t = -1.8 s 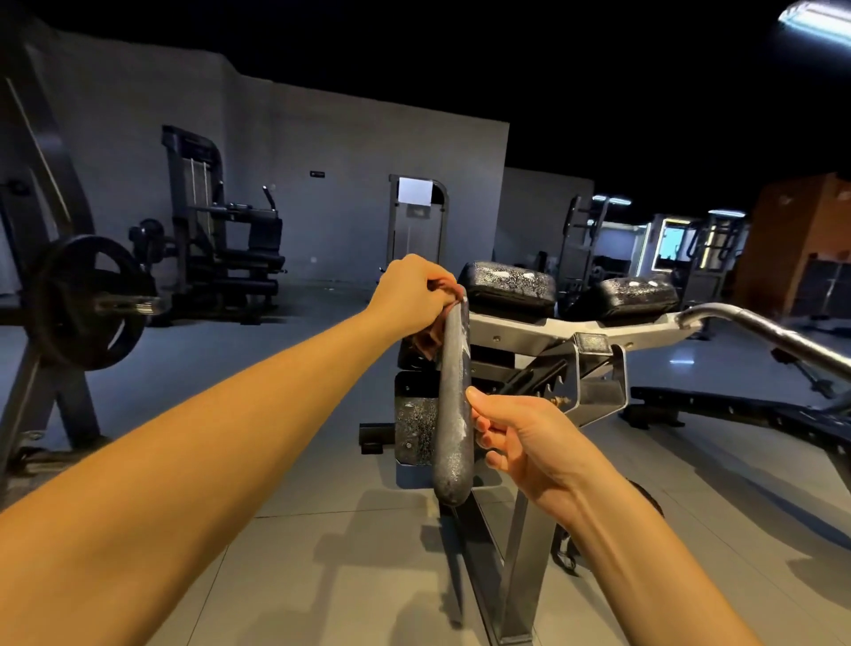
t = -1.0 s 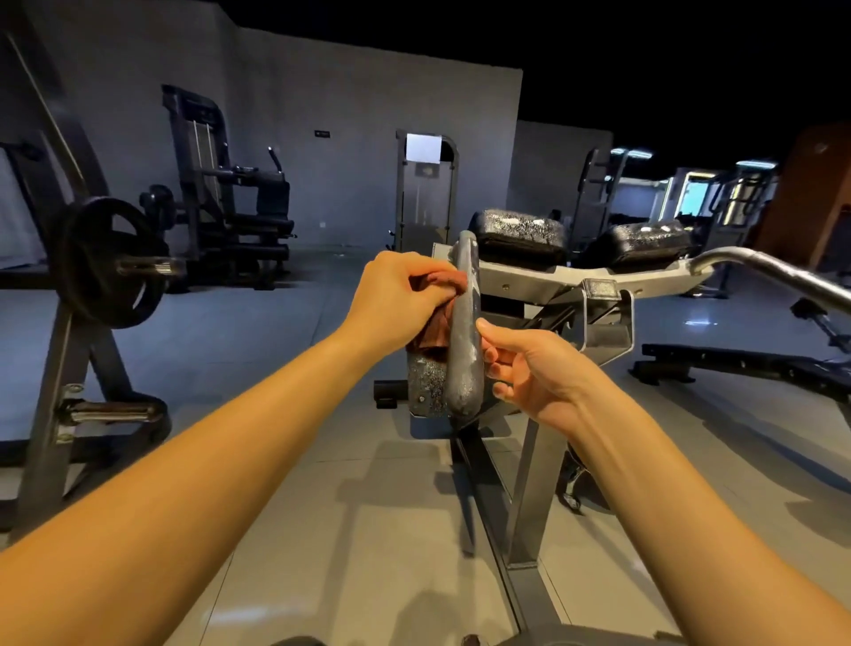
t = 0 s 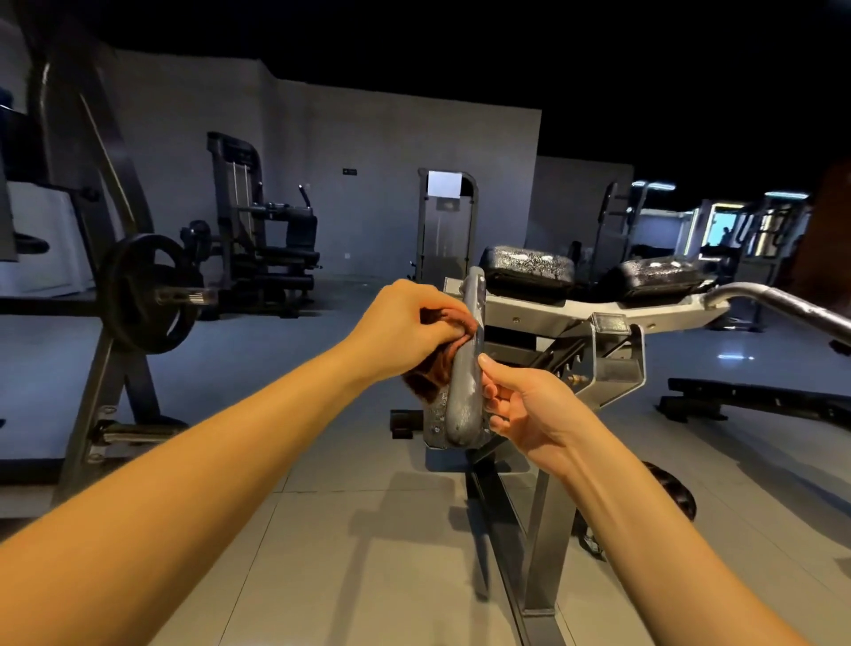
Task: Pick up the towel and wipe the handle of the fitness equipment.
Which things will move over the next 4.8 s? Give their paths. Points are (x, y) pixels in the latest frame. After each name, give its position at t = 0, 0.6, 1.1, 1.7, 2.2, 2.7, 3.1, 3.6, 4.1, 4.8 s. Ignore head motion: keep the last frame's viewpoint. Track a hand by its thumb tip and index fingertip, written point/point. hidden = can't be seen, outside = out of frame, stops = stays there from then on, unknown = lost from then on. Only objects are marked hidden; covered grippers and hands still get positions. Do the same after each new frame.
reddish-brown towel: (436, 360) (450, 306) (442, 314) (440, 334) (429, 357) (443, 320) (434, 360) (405, 424) (406, 434) (520, 267)
left hand: (459, 329)/(475, 330) (470, 269)/(481, 276) (470, 283)/(484, 290) (469, 300)/(482, 303) (455, 323)/(469, 321) (460, 283)/(475, 287) (459, 324)/(473, 324) (444, 382)/(460, 377) (443, 399)/(467, 396) (540, 281)/(525, 229)
right hand: (471, 361)/(469, 376) (471, 359)/(466, 381) (468, 359)/(464, 381) (467, 362)/(469, 384) (465, 363)/(466, 381) (467, 363)/(466, 383) (467, 363)/(471, 380) (467, 363)/(464, 378) (469, 361)/(469, 378) (570, 255)/(548, 255)

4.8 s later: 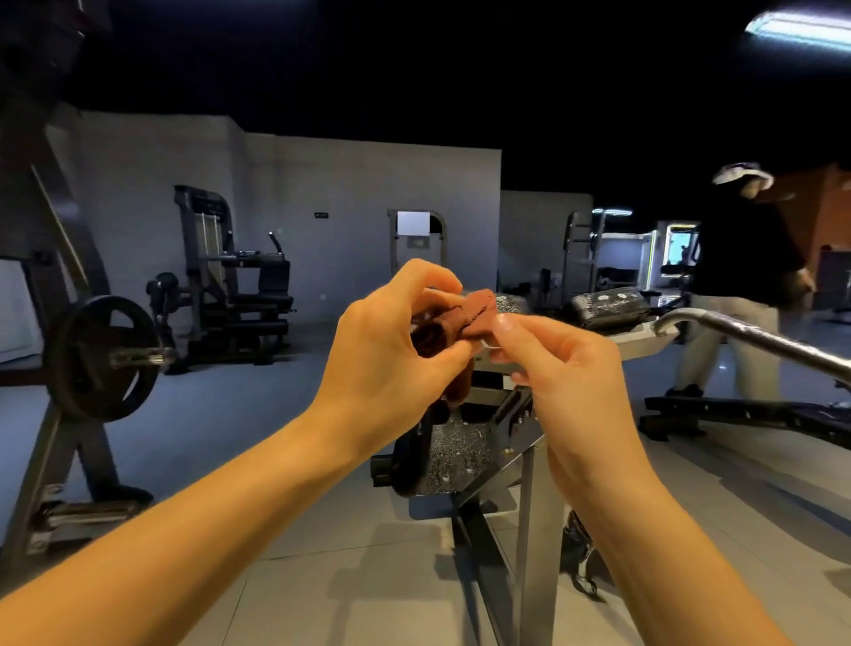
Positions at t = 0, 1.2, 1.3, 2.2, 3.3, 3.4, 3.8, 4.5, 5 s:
reddish-brown towel: (455, 330) (446, 402) (451, 456) (453, 355) (449, 381) (450, 439) (445, 407) (447, 453) (449, 442)
left hand: (476, 343)/(455, 294) (424, 468)/(410, 484) (425, 468)/(407, 482) (419, 449)/(413, 412) (419, 445)/(414, 413) (416, 448)/(414, 413) (416, 451)/(423, 416) (412, 476)/(427, 400) (420, 474)/(425, 396)
right hand: (501, 316)/(480, 317) (438, 387)/(431, 382) (433, 433)/(423, 425) (435, 320)/(433, 322) (430, 348)/(423, 349) (424, 405)/(414, 404) (425, 371)/(414, 370) (427, 420)/(412, 414) (427, 414)/(411, 411)

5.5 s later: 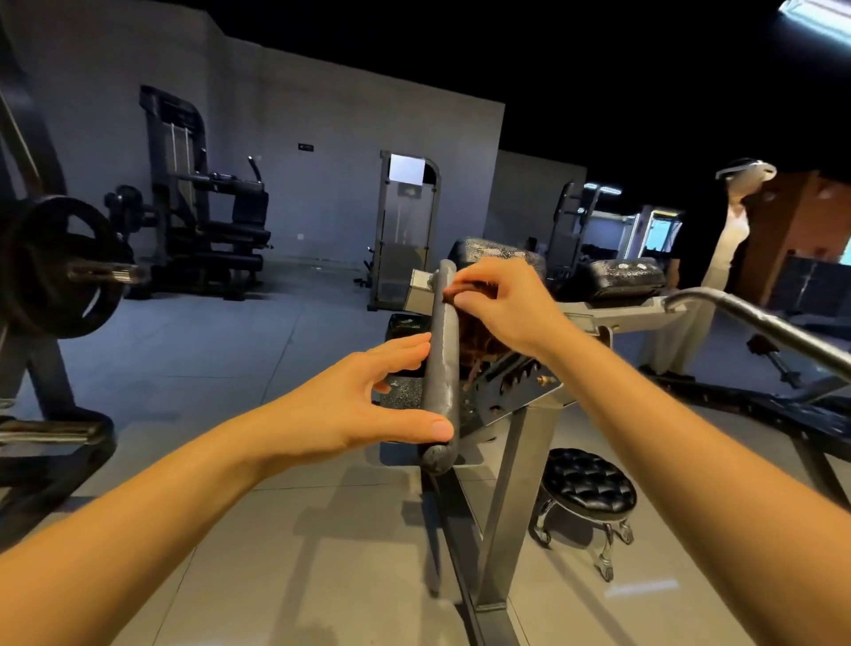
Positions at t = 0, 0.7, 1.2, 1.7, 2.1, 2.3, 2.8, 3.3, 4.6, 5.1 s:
reddish-brown towel: (473, 329) (484, 441) (475, 363) (470, 323) (473, 389) (464, 310) (472, 343) (486, 384) (475, 349) (475, 342)
left hand: (454, 424)/(460, 334) (449, 435)/(465, 342) (447, 429)/(461, 338) (451, 435)/(472, 343) (451, 434)/(467, 344) (451, 432)/(464, 343) (453, 433)/(470, 342) (452, 434)/(471, 341) (451, 456)/(457, 337) (451, 455)/(455, 335)
right hand: (457, 290)/(444, 289) (464, 395)/(449, 388) (460, 331)/(451, 321) (466, 287)/(458, 280) (474, 347)/(463, 336) (469, 279)/(457, 274) (463, 297)/(453, 293) (463, 349)/(446, 348) (451, 314)/(442, 311) (460, 305)/(450, 301)

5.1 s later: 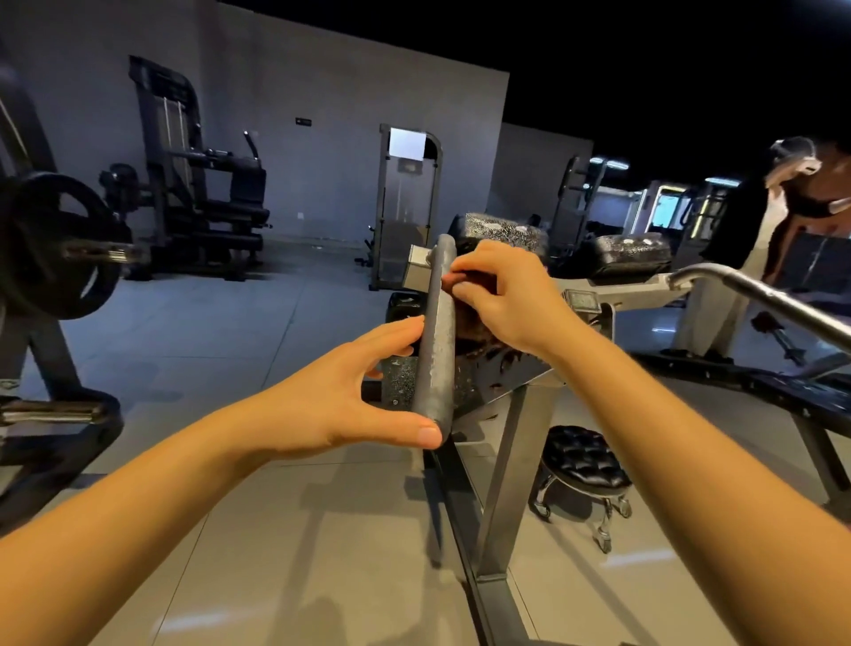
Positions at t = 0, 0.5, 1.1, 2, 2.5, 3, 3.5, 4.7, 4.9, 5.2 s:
reddish-brown towel: (471, 320) (466, 325) (465, 333) (473, 376) (475, 426) (473, 417) (474, 371) (467, 404) (464, 308) (472, 411)
left hand: (441, 434)/(448, 311) (435, 433)/(449, 314) (436, 437)/(455, 319) (441, 434)/(458, 316) (449, 438)/(458, 321) (449, 438)/(458, 326) (453, 440)/(460, 324) (442, 441)/(441, 323) (436, 441)/(436, 324) (452, 440)/(445, 339)
right hand: (455, 281)/(445, 277) (449, 290)/(436, 289) (446, 296)/(434, 297) (450, 336)/(435, 328) (460, 377)/(446, 365) (462, 361)/(449, 348) (467, 329)/(454, 314) (444, 370)/(420, 372) (438, 275)/(427, 279) (446, 374)/(425, 373)

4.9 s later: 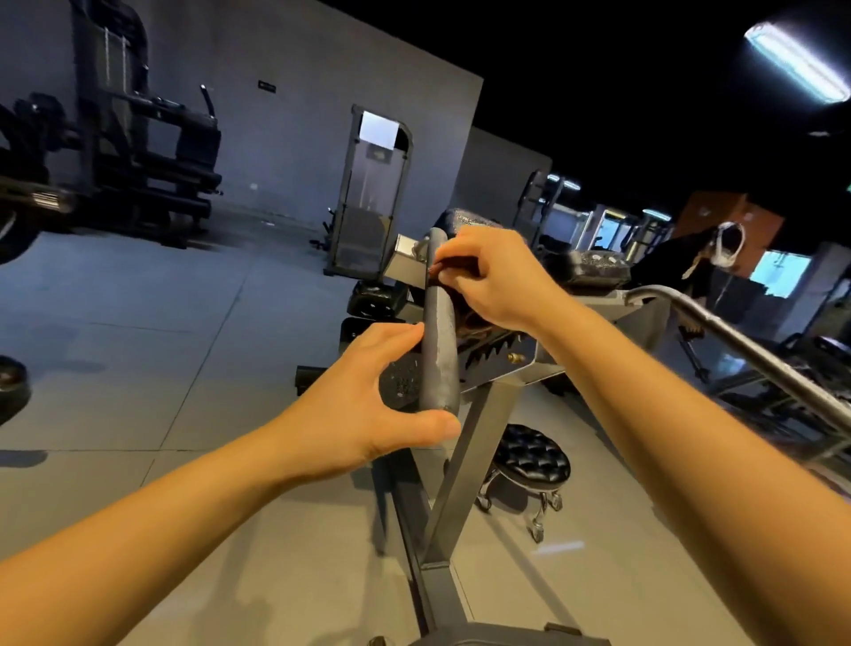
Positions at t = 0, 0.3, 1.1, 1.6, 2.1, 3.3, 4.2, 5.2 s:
reddish-brown towel: (465, 304) (486, 403) (462, 276) (461, 278) (459, 306) (471, 386) (464, 305) (466, 304)
left hand: (458, 429)/(449, 317) (468, 429)/(461, 332) (455, 429)/(439, 309) (451, 432)/(443, 318) (457, 414)/(454, 319) (460, 427)/(465, 338) (461, 426)/(463, 329) (452, 426)/(436, 320)
right hand: (444, 269)/(431, 272) (462, 365)/(442, 363) (453, 243)/(444, 237) (454, 238)/(443, 234) (461, 263)/(453, 251) (475, 350)/(464, 338) (450, 252)/(440, 250) (449, 269)/(436, 270)

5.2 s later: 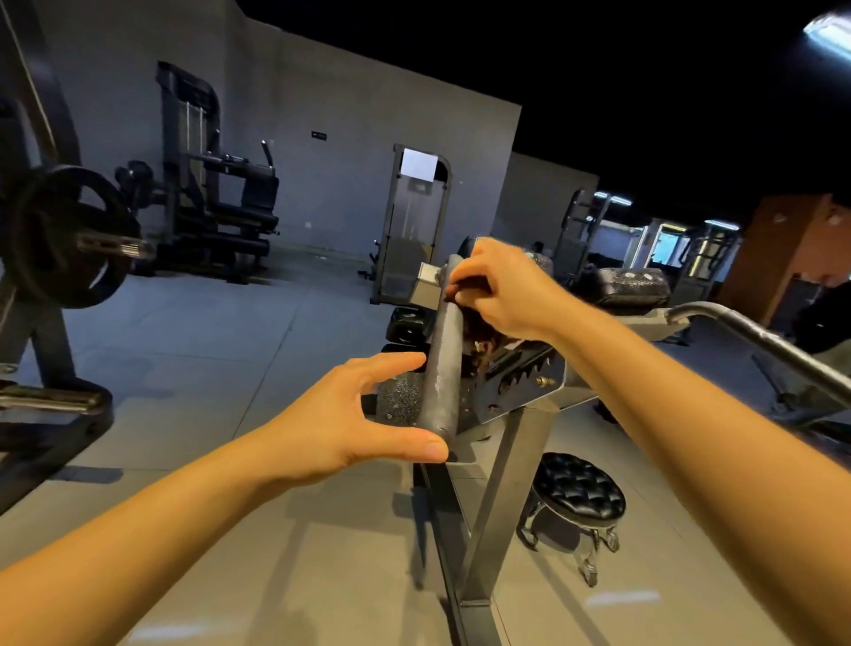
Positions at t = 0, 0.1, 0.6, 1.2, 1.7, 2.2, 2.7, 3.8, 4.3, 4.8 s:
reddish-brown towel: (476, 326) (475, 327) (474, 302) (481, 297) (481, 377) (482, 423) (480, 415) (481, 316) (484, 409) (485, 430)
left hand: (446, 447)/(438, 343) (442, 448)/(447, 349) (448, 445)/(445, 356) (436, 455)/(450, 342) (443, 454)/(460, 350) (443, 457)/(458, 350) (446, 454)/(468, 356) (433, 455)/(446, 341) (451, 454)/(460, 350) (446, 453)/(448, 347)
right hand: (457, 294)/(446, 295) (456, 291)/(449, 295) (457, 265)/(454, 267) (459, 258)/(453, 260) (459, 332)/(446, 330) (461, 373)/(445, 367) (464, 355)/(450, 351) (456, 275)/(448, 277) (460, 374)/(434, 372) (459, 388)/(436, 387)

